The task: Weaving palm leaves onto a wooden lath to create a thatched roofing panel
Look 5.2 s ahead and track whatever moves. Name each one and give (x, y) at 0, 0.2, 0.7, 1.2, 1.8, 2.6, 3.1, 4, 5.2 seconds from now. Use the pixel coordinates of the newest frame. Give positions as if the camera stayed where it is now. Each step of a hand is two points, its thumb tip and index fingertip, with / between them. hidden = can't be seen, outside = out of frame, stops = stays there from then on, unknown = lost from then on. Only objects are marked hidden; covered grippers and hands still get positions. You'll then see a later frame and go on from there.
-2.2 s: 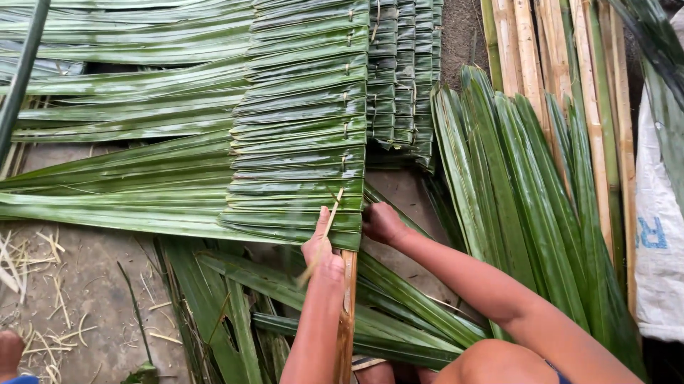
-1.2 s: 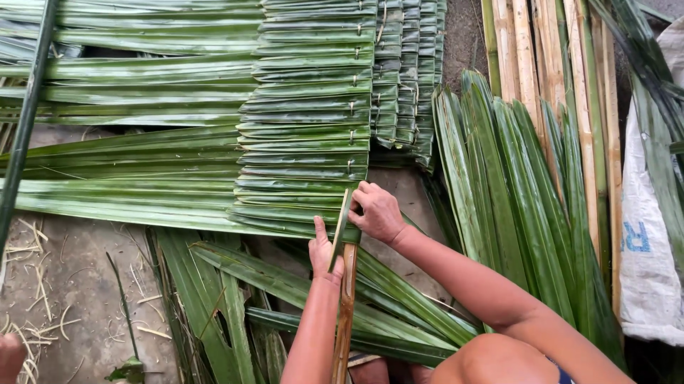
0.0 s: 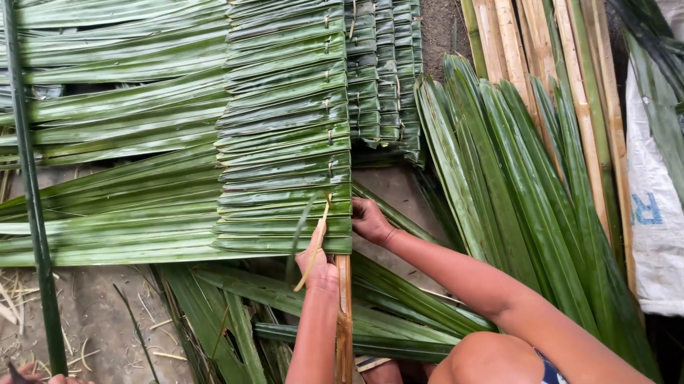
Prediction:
thin stitching strip: (316, 235) (315, 234) (296, 236) (292, 235) (309, 229) (318, 230) (317, 231) (317, 235) (324, 234)
left hand: (325, 218)/(319, 228) (323, 218)/(319, 229) (315, 217)/(308, 229) (312, 215)/(295, 236) (322, 212)/(314, 228) (322, 212)/(309, 226) (323, 208)/(315, 223) (317, 210)/(315, 229) (325, 214)/(314, 217)
right hand: (333, 221)/(334, 213) (336, 225)/(337, 219) (344, 238)/(345, 234) (346, 221)/(347, 226) (346, 224)/(346, 224) (346, 209)/(344, 211) (344, 209)/(340, 214) (344, 212)/(338, 214) (339, 216)/(344, 217)

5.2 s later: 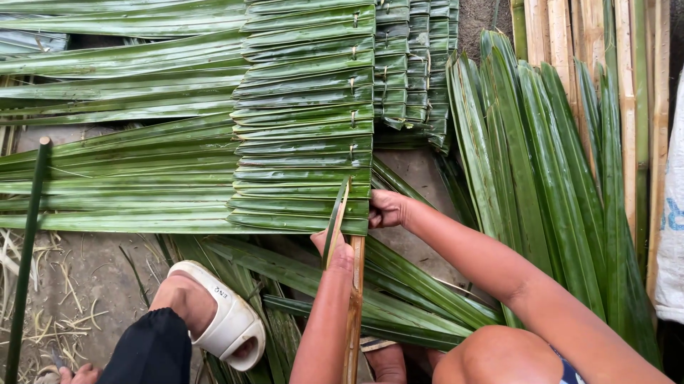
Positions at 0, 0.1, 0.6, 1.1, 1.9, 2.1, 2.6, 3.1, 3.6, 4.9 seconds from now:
palm thatch panel on wooden lath: (305, 126) (305, 126) (290, 119) (268, 97) (260, 112) (258, 111) (281, 106) (278, 108) (311, 108) (367, 54)
thin stitching strip: (338, 219) (339, 221) (346, 214) (301, 235) (318, 149) (324, 124) (320, 177) (323, 171) (306, 224) (333, 179)
left hand: (346, 199)/(333, 202) (343, 201)/(332, 203) (338, 199)/(339, 209) (345, 191)/(348, 205) (328, 188)/(329, 193) (334, 187)/(330, 193) (343, 191)/(337, 193) (340, 195)/(361, 208) (344, 205)/(361, 220) (335, 193)/(383, 218)
right hand: (356, 203)/(362, 204) (356, 201)/(361, 203) (355, 210)/(357, 206) (334, 298)/(326, 294) (312, 159)/(312, 155) (306, 178)/(305, 174) (313, 185)/(313, 183) (354, 218)/(353, 206) (339, 260)/(349, 255) (450, 236)/(456, 203)

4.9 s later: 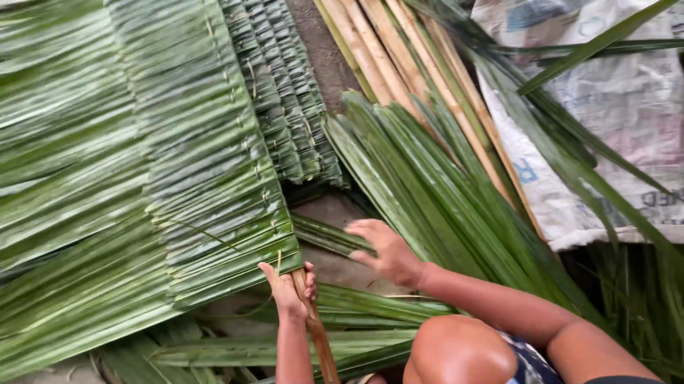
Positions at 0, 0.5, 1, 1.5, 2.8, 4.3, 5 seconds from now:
palm thatch panel on wooden lath: (198, 160) (191, 120) stops
single long palm leaf: hidden (492, 227) (480, 232) (545, 253) (524, 261) hidden hidden
right hand: (353, 258)/(347, 230) (433, 208)/(446, 185) (431, 204)/(442, 183) (446, 198)/(446, 183) (436, 223)/(428, 194) outside (410, 212)/(402, 197)

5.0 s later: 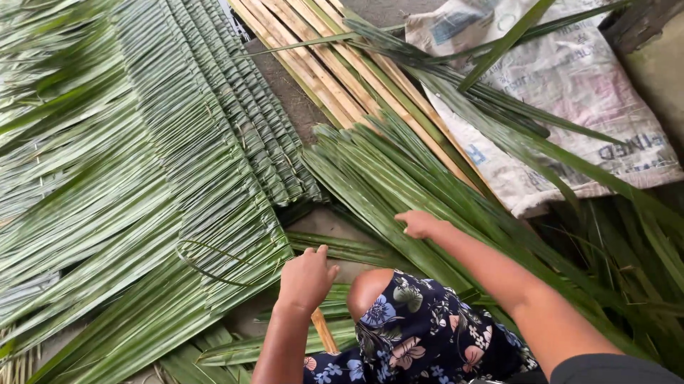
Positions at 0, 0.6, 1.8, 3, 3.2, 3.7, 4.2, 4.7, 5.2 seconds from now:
pair of palm leaves: (454, 229) (447, 225) (356, 211) (293, 192) (298, 197) (296, 201) (313, 214) (289, 225) (349, 264)
left hand: (335, 271)/(322, 252) (331, 269)/(319, 255) (285, 201)/(286, 196) (264, 204)/(268, 201) (265, 206)/(268, 201) (268, 203)/(265, 200) (272, 209)/(262, 203) (226, 221)/(215, 222) (272, 321)/(278, 329)
right hand: (405, 230)/(396, 217) (394, 210)/(395, 199) (340, 223)/(345, 212) (314, 195)/(300, 166) (315, 198)/(302, 169) (307, 204)/(294, 175) (302, 209)/(290, 181) (296, 225)/(287, 202) (314, 289)/(309, 283)

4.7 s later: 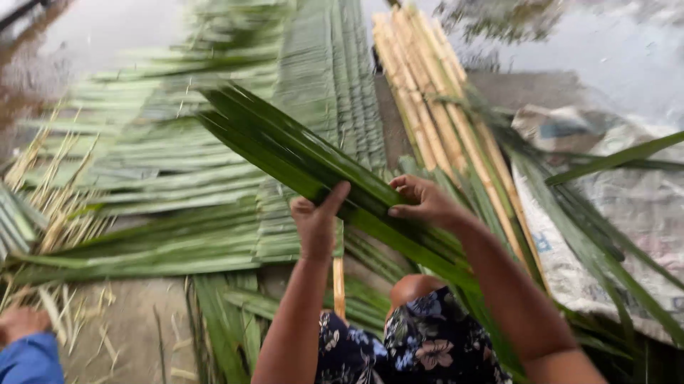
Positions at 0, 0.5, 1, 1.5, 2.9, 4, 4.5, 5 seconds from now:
palm thatch panel on wooden lath: (299, 171) (299, 171) (299, 171) (299, 171) (299, 171) (299, 171) (299, 171) (261, 194)
pair of palm leaves: (390, 213) (386, 283) (385, 293) (381, 294) (390, 281) (382, 287) (356, 285) (329, 285)
left hand: (341, 189)/(331, 186) (296, 302)/(296, 311) (310, 301)/(306, 313) (313, 294)/(311, 303) (322, 284)/(313, 290) (318, 291)/(311, 297) (317, 294)/(314, 305) (300, 310)/(321, 297)
right hand: (387, 219)/(387, 198) (347, 289)/(343, 283) (352, 294)/(349, 290) (353, 294)/(349, 290) (358, 293)/(366, 282) (327, 292)/(349, 288) (323, 294)/(331, 293) (322, 288)/(326, 287)

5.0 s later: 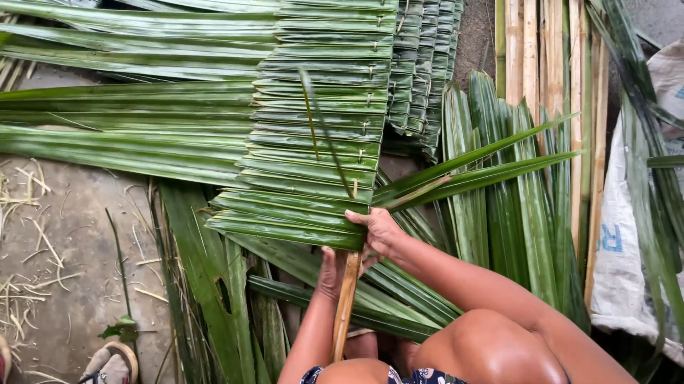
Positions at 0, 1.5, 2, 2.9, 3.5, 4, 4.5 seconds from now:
palm thatch panel on wooden lath: (318, 112) (322, 123) (320, 123) (333, 121) (332, 114) stops
pair of palm leaves: (358, 217) (268, 219) (270, 218) (277, 222) (276, 211) stops
left hand: (322, 244)/(346, 228) (343, 217)/(336, 223) (345, 213)/(333, 224) (343, 213)/(338, 226) (349, 210)/(340, 216) stops
right hand: (348, 217)/(351, 213) (353, 217)/(356, 216) (364, 208)/(369, 198) (367, 238)/(366, 252) (371, 223)/(370, 238) (370, 231)/(372, 241) (366, 238)/(371, 246)

